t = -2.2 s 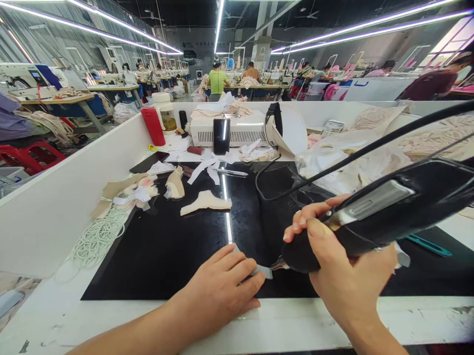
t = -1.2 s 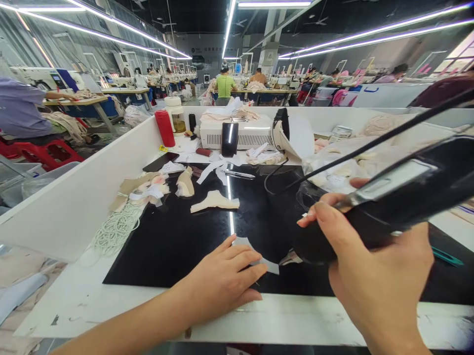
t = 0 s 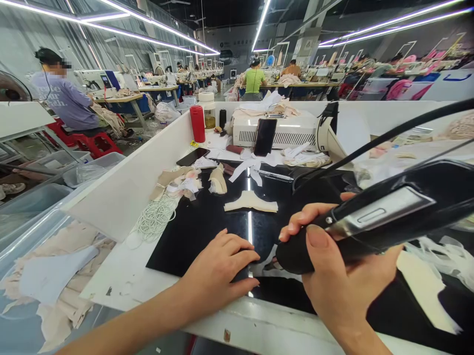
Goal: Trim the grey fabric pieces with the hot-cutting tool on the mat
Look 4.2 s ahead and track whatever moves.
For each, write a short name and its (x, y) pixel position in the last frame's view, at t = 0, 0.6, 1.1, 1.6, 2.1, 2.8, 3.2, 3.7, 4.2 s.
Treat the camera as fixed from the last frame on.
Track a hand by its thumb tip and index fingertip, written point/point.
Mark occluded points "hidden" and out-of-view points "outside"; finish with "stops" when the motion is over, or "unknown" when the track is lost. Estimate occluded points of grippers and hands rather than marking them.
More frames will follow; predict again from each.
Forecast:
black corded hot-cutting tool: (378, 219) (372, 218) (365, 221) (351, 223) (356, 234) (387, 225) (406, 210) (378, 205) (383, 219)
sheer grey fabric piece: (270, 266) (266, 269) (264, 273) (260, 275) (258, 275) (276, 265) (282, 268) (278, 268) (277, 272)
left hand: (256, 282)/(260, 263) (251, 276)/(248, 275) (247, 283)/(251, 276) (244, 287)/(250, 278) (243, 284)/(246, 278) (249, 273)/(257, 267) (266, 285)/(284, 257) (268, 299)/(284, 256) (266, 302)/(284, 257)
right hand: (299, 220)/(350, 202) (291, 218)/(336, 203) (287, 223)/(329, 204) (283, 224)/(321, 201) (293, 233)/(327, 206) (326, 216)/(378, 195) (327, 209)/(378, 194) (309, 205)/(350, 191) (309, 217)/(348, 197)

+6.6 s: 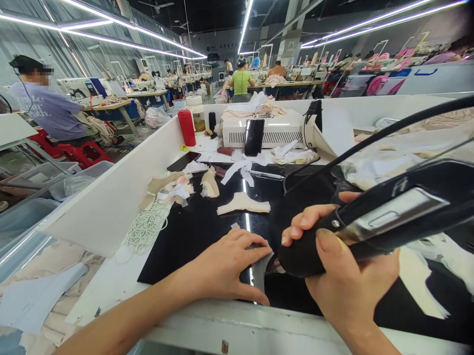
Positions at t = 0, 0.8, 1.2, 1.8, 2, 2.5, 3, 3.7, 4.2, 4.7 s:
black corded hot-cutting tool: (385, 219) (401, 246) (422, 231) (409, 237) (407, 238) (414, 217) (402, 226) (462, 227) (449, 226) outside
sheer grey fabric piece: (260, 268) (262, 265) (269, 266) (274, 269) (274, 270) (276, 259) (274, 261) (279, 268) stops
left hand: (271, 309)/(276, 254) (271, 304)/(278, 254) (261, 266)/(263, 272) (270, 284)/(279, 271) (271, 284)/(278, 271) (267, 295)/(282, 279) (270, 302)/(280, 279) (275, 306)/(276, 279) (274, 306)/(286, 275) (274, 304)/(286, 275)
right hand: (310, 223)/(343, 200) (323, 245)/(356, 213) (345, 221)/(401, 202) (325, 235)/(363, 207) (320, 237)/(358, 209) (333, 215)/(376, 196) (316, 227)/(353, 203) (361, 217)/(422, 198) (343, 221)/(388, 209) (364, 216)/(422, 205)

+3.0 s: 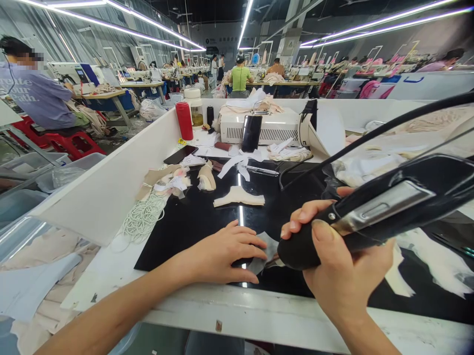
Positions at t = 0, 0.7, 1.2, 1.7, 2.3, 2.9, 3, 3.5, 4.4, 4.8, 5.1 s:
black corded hot-cutting tool: (378, 210) (426, 210) (416, 211) (441, 210) (467, 206) (442, 210) (440, 210) (428, 194) (445, 184) stops
sheer grey fabric piece: (265, 250) (269, 256) (270, 256) (272, 255) (270, 254) (262, 259) (262, 260) (257, 256) (254, 252) (243, 213) (236, 195)
left hand: (260, 287)/(271, 267) (265, 290)/(267, 267) (264, 291)/(276, 263) (264, 289)/(276, 263) (268, 273)/(278, 255) (282, 274)/(289, 249) (281, 274)/(288, 249) (261, 248)/(263, 235) (251, 235)/(250, 235) (244, 217)/(242, 208) (232, 191)/(229, 189)
right hand: (305, 214)/(339, 193) (345, 205)/(397, 189) (329, 210)/(368, 199) (348, 206)/(397, 196) (364, 202)/(405, 208) (345, 203)/(389, 204) (346, 204)/(389, 204) (353, 203)/(375, 196) (256, 234)/(257, 244) (254, 206)/(251, 211) (241, 187)/(241, 190)

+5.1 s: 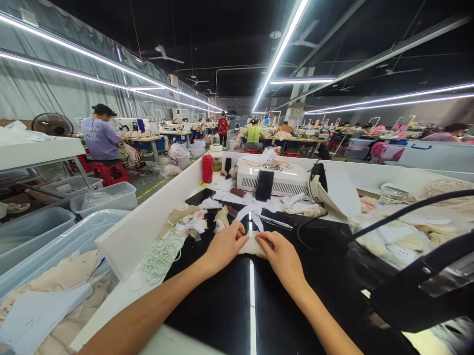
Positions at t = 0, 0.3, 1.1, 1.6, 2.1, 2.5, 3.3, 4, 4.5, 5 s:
sheer grey fabric piece: hidden hidden hidden hidden hidden hidden (446, 321) outside outside (304, 349)
left hand: (247, 239)/(245, 236) (244, 244)/(243, 247) (261, 261)/(260, 265) outside outside outside outside outside outside (291, 318)/(282, 316)

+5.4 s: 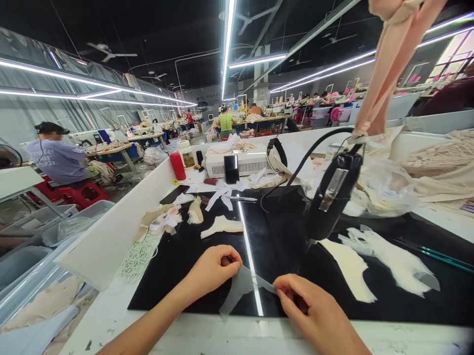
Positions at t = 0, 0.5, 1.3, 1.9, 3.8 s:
sheer grey fabric piece: (244, 284) (251, 271) stops
sheer grey fabric piece: hidden hidden (379, 247) (387, 253) (245, 253)
left hand: (239, 267)/(241, 270) (236, 253)/(239, 255) (241, 265)/(249, 267) (242, 266)/(248, 266) (249, 246)/(245, 257)
right hand: (280, 288)/(276, 301) (280, 288)/(268, 276) (390, 247)/(385, 247) (386, 244)/(390, 239) (249, 266)/(254, 278)

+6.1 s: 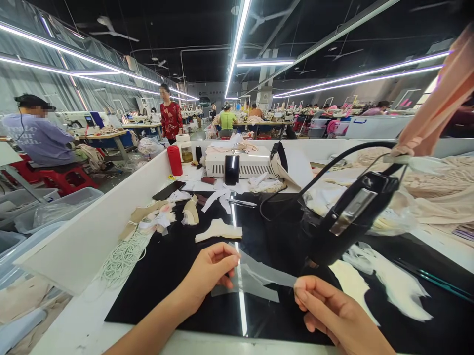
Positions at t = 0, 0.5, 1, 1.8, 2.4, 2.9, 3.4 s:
sheer grey fabric piece: (261, 270) (264, 271) (260, 290) (254, 299) (249, 275) (246, 279) (246, 281)
left hand: (247, 257)/(237, 264) (243, 259)/(236, 261) (253, 286)/(250, 289) (268, 284)/(258, 291) (246, 268)/(243, 265) (238, 278)/(236, 284) (239, 281)/(234, 285)

